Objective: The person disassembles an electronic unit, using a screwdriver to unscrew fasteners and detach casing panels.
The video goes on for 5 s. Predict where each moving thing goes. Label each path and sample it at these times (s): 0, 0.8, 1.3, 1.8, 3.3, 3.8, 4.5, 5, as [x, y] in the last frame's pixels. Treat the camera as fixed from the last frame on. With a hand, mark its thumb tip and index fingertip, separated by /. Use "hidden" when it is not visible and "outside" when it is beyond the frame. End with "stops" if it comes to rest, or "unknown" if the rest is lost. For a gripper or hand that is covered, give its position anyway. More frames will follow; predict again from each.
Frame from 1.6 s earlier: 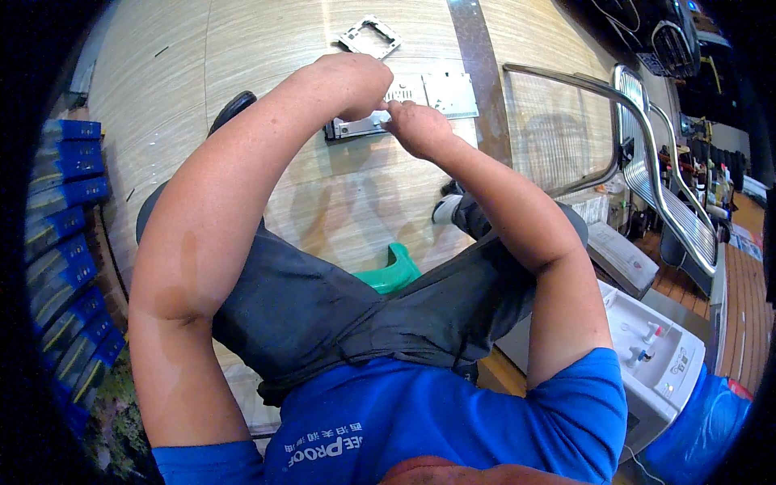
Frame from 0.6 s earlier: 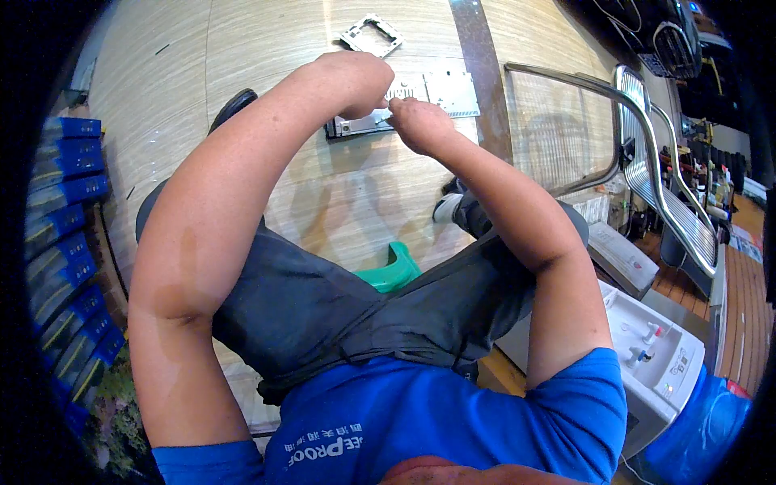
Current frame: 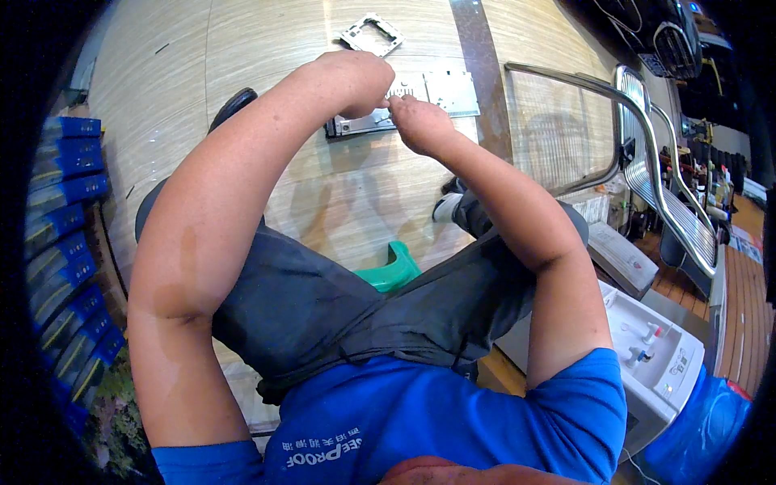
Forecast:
small black-handled screwdriver: hidden hidden hidden hidden hidden hidden [394, 100] [432, 57]
right hand: [393, 118]/[399, 113] [396, 120]/[398, 112] [399, 119]/[398, 113] [399, 120]/[399, 115] [400, 120]/[399, 121] [401, 120]/[395, 118] [404, 116]/[404, 115] [425, 65]/[426, 57]

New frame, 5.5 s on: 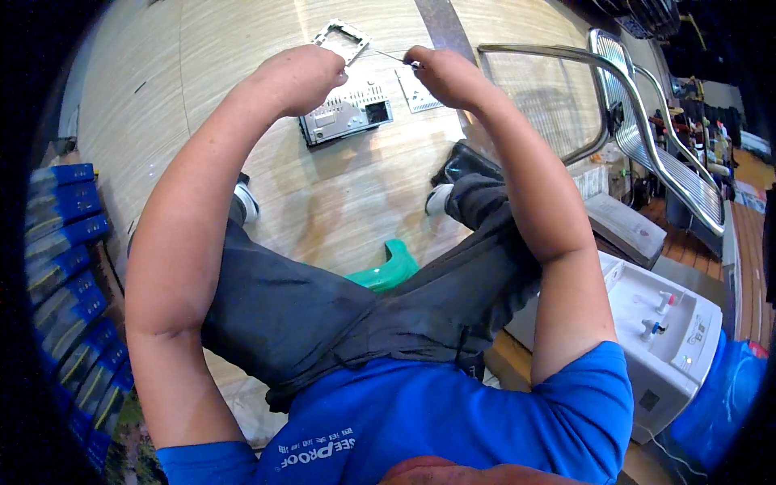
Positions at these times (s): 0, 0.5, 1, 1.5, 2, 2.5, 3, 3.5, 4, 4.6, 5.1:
small black-handled screwdriver: [404, 61] [454, 92] [442, 107] [433, 100] [426, 96] [428, 91] outside [457, 50] [404, 156] [342, 207] [419, 96]
left hand: [340, 83]/[324, 82] [337, 106]/[323, 100] [333, 120]/[321, 110] [332, 138]/[325, 123] [341, 143]/[332, 127] [352, 133]/[342, 119] [393, 17]/[376, 20] [442, 54]/[434, 57] [399, 170]/[389, 180] [334, 201]/[342, 206] [403, 101]/[403, 127]
right hand: [420, 68]/[410, 62] [455, 102]/[455, 101] [440, 112]/[443, 114] [429, 100]/[433, 103] [425, 98]/[426, 100] [423, 90]/[425, 92] outside [426, 65]/[435, 65] [395, 178]/[399, 166] [358, 231]/[362, 216] [422, 127]/[425, 123]

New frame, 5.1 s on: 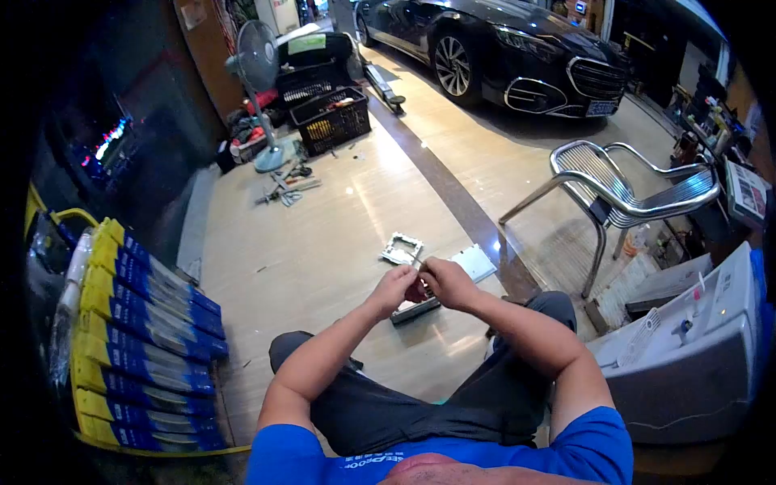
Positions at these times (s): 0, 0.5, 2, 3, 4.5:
small black-handled screwdriver: [420, 263] [430, 240] [438, 273] stops
left hand: [415, 268]/[419, 280] [380, 243]/[376, 248] [390, 264]/[383, 262] [389, 269]/[384, 265] [388, 273]/[383, 268]
right hand: [421, 275]/[425, 274] [425, 252]/[427, 252] [437, 281]/[442, 280] [436, 282]/[442, 283] [436, 280]/[443, 288]

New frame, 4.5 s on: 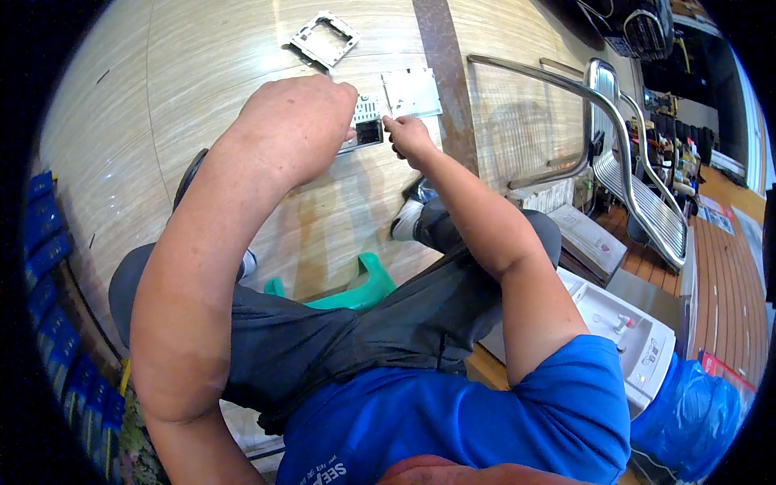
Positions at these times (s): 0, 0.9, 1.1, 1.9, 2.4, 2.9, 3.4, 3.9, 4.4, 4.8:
small black-handled screwdriver: [392, 112] [389, 106] [389, 106] [384, 111] [391, 113] [391, 112] [391, 114] [400, 104] [444, 120] [425, 130]
right hand: [380, 119]/[386, 134] [384, 122]/[386, 122] [383, 122]/[386, 123] [379, 123]/[385, 123] [379, 122]/[385, 126] [378, 121]/[387, 129] [376, 122]/[383, 138] [397, 117]/[397, 115] [437, 126]/[440, 115] [429, 135]/[426, 128]

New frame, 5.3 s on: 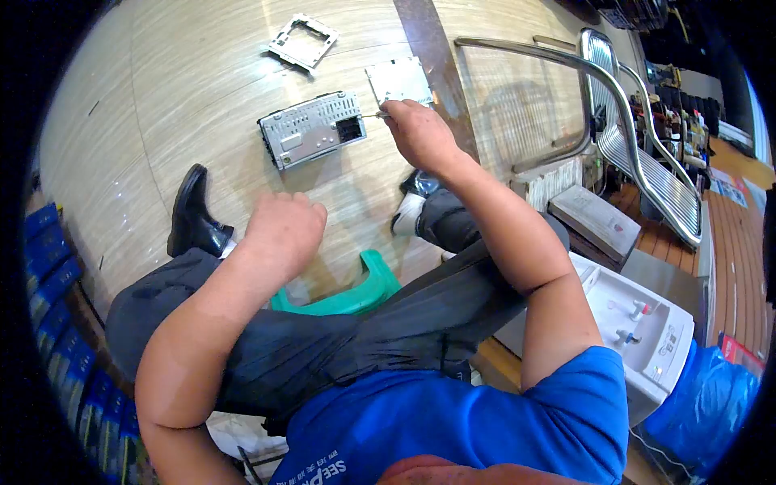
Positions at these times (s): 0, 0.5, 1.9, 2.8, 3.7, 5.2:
left hand: [308, 235]/[302, 221] [304, 237]/[298, 220] [319, 223]/[316, 215] stops

